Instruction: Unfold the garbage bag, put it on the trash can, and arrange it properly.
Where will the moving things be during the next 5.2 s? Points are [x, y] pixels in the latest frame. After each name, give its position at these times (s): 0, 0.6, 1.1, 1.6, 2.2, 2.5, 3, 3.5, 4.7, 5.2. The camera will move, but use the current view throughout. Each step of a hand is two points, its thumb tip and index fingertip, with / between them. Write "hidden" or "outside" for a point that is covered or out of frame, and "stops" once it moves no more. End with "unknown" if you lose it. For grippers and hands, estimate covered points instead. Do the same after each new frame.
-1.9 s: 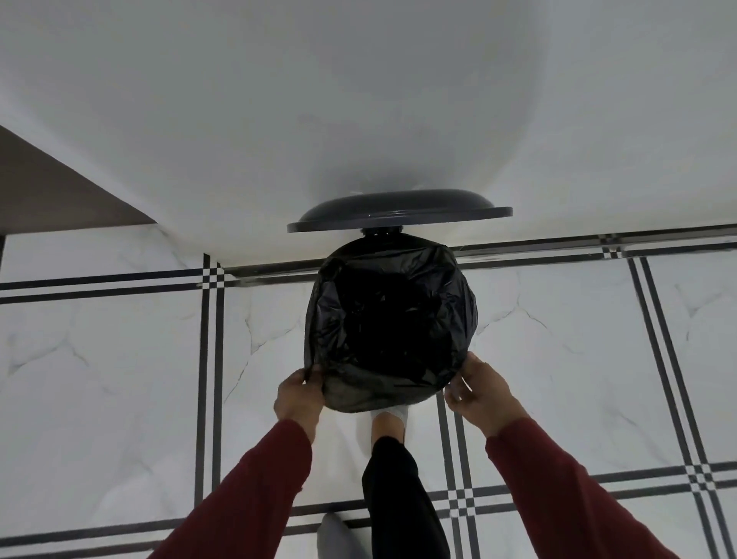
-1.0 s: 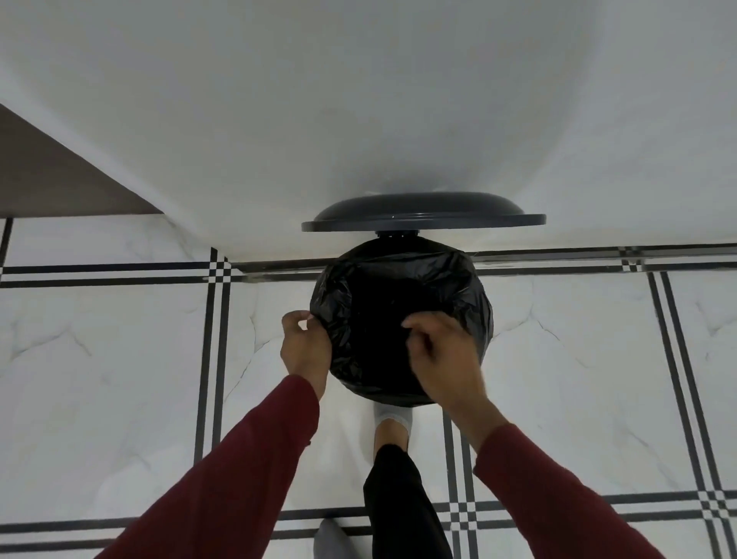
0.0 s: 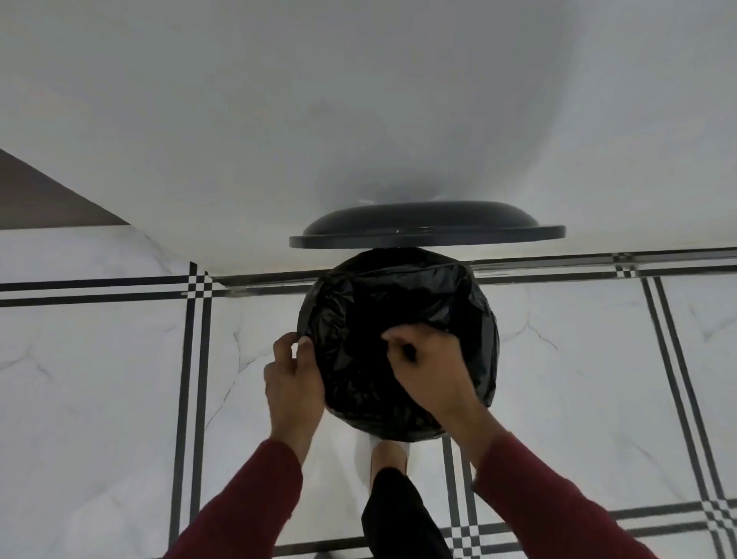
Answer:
black garbage bag: [394, 323] [400, 338] [403, 336] [404, 345] [401, 349] [402, 354] [395, 337] [400, 336] stops
left hand: [301, 337]/[303, 333] [314, 290]/[326, 296] [334, 262]/[339, 275] [334, 294]/[340, 300] [337, 407]/[342, 410] [336, 444]/[347, 425] [322, 404]/[340, 393] [328, 399]/[334, 381] [316, 361]/[317, 359] [313, 358]/[319, 354]
right hand: [399, 341]/[387, 330] [471, 283]/[459, 287] [438, 252]/[438, 254] [455, 273]/[454, 277] [488, 397]/[479, 380] [484, 405]/[482, 395] [474, 403]/[463, 384] [487, 385]/[480, 386] [492, 347]/[487, 346] [491, 322]/[479, 326]

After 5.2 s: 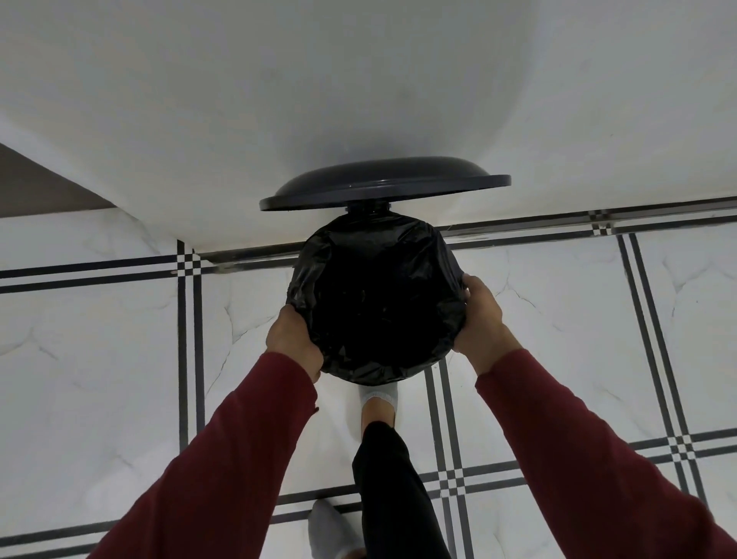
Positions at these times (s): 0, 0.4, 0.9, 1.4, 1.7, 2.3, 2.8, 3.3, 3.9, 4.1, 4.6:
right hand: [457, 277]/[449, 283] [459, 292]/[456, 289] [456, 265]/[459, 281] [445, 243]/[436, 256] [437, 237]/[437, 253] [408, 206]/[418, 232] [421, 207]/[414, 222] [459, 265]/[458, 274] [491, 294]/[491, 284] [463, 336]/[453, 323] [450, 335]/[448, 327]

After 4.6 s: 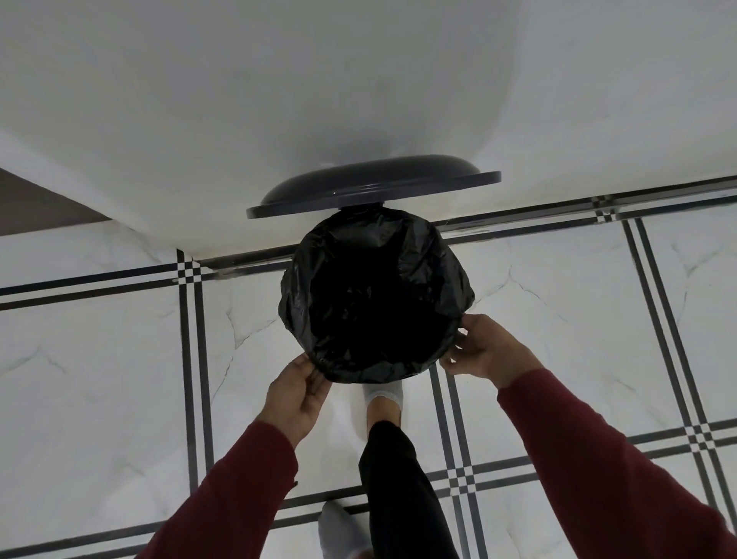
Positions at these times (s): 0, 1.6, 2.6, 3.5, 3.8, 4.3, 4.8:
black garbage bag: [375, 295] [373, 295] [377, 295] [376, 297] [375, 298] [357, 307] [357, 307]
dark grey trash can lid: [373, 186] [373, 186] [373, 186] [373, 186] [373, 186] [363, 187] [370, 269]
left hand: [316, 364]/[325, 352] [297, 307]/[307, 310] [284, 264]/[297, 268] [290, 229]/[286, 246] [303, 223]/[296, 246] [328, 217]/[307, 146] [387, 346]/[371, 271]
right hand: [448, 332]/[446, 323] [463, 287]/[457, 291] [427, 217]/[424, 246] [428, 200]/[429, 221] [422, 210]/[426, 236] [424, 202]/[429, 133] [399, 339]/[399, 265]

